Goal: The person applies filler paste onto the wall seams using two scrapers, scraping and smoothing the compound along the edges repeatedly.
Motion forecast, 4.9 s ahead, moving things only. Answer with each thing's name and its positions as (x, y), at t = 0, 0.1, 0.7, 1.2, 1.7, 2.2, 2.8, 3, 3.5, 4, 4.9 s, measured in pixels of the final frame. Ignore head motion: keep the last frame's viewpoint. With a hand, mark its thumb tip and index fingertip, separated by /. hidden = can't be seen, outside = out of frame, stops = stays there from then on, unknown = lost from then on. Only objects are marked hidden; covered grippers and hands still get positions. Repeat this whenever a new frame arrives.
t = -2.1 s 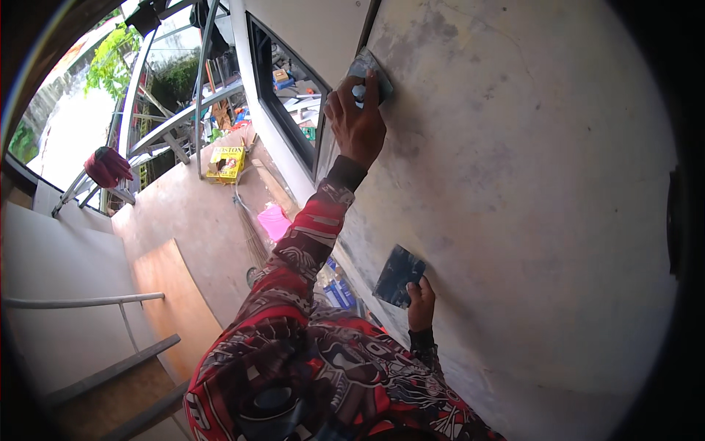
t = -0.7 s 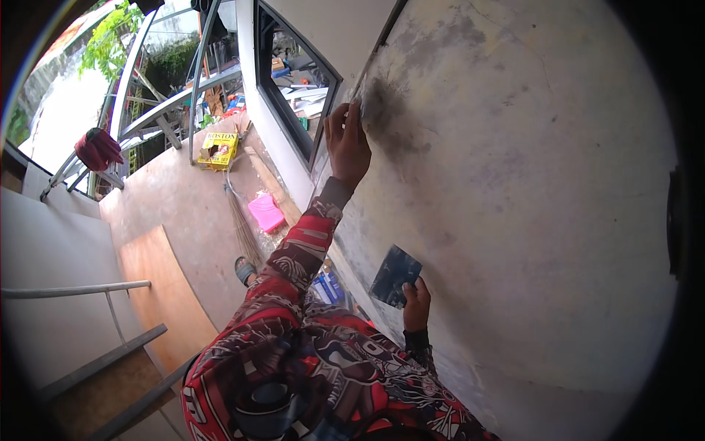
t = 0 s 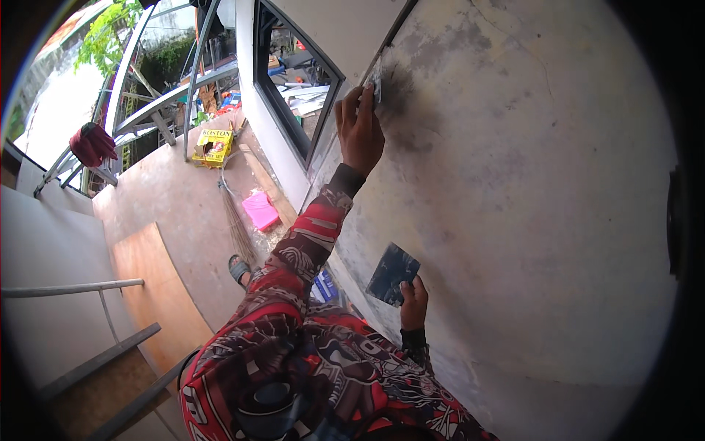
metal putty scraper: (376, 84) (380, 74) (378, 100) (368, 104) (369, 105) (365, 105) (367, 101) (370, 110) (379, 152) (186, 267) (200, 218)
dark blue rectangular scraper: (393, 275) (393, 276) (392, 277) (393, 281) (392, 279) (391, 276) (394, 281) (392, 283) (391, 282) (370, 363) (267, 373)
left hand: (370, 114)/(373, 87) (374, 106)/(376, 78) (369, 125)/(373, 102) (364, 128)/(365, 107) (365, 132)/(367, 105) (362, 131)/(363, 105) (363, 127)/(364, 102) (364, 128)/(367, 105) (355, 169)/(364, 155) (187, 269)/(188, 269) (199, 217)/(199, 217)
right hand: (404, 282)/(403, 284) (404, 282)/(403, 284) (403, 285)/(403, 286) (405, 288)/(403, 287) (404, 286)/(402, 286) (403, 284)/(402, 283) (405, 289)/(403, 284) (404, 289)/(403, 284) (400, 288)/(399, 286) (368, 365)/(373, 366) (273, 377)/(272, 375)

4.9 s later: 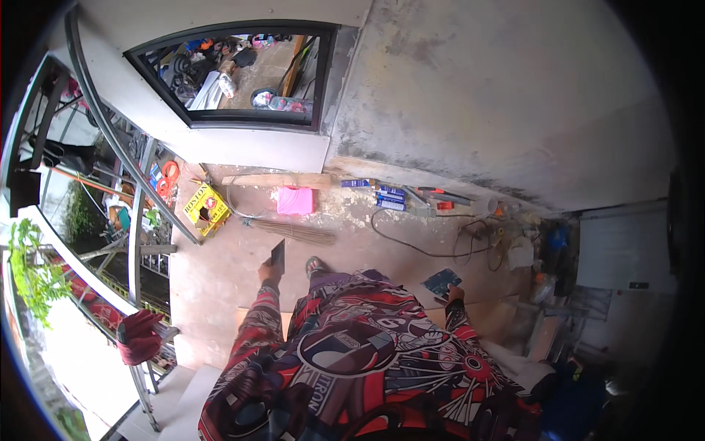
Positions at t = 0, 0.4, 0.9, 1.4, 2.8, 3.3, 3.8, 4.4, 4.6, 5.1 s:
metal putty scraper: (278, 258) (271, 253) (255, 277) (237, 278) (239, 275) (233, 274) (242, 269) (249, 264) stops
dark blue rectangular scraper: (442, 283) (425, 317) (391, 358) (367, 366) (359, 358) (357, 361) (355, 363) (349, 370) stops
left hand: (277, 258)/(275, 259) (275, 249)/(272, 251) (252, 280)/(247, 282) (235, 279)/(234, 276) (239, 273)/(236, 272) (240, 267)/(235, 266) (245, 267)/(239, 264) (251, 266)/(245, 260) (252, 265)/(246, 258) (277, 265)/(270, 257)
right hand: (448, 280)/(445, 281) (435, 322)/(429, 321) (399, 360)/(394, 359) (375, 373)/(372, 370) (372, 351)/(369, 347) (370, 357)/(367, 353) (359, 367)/(356, 364) (353, 374)/(352, 370) (355, 373)/(355, 369) (347, 377)/(345, 373)

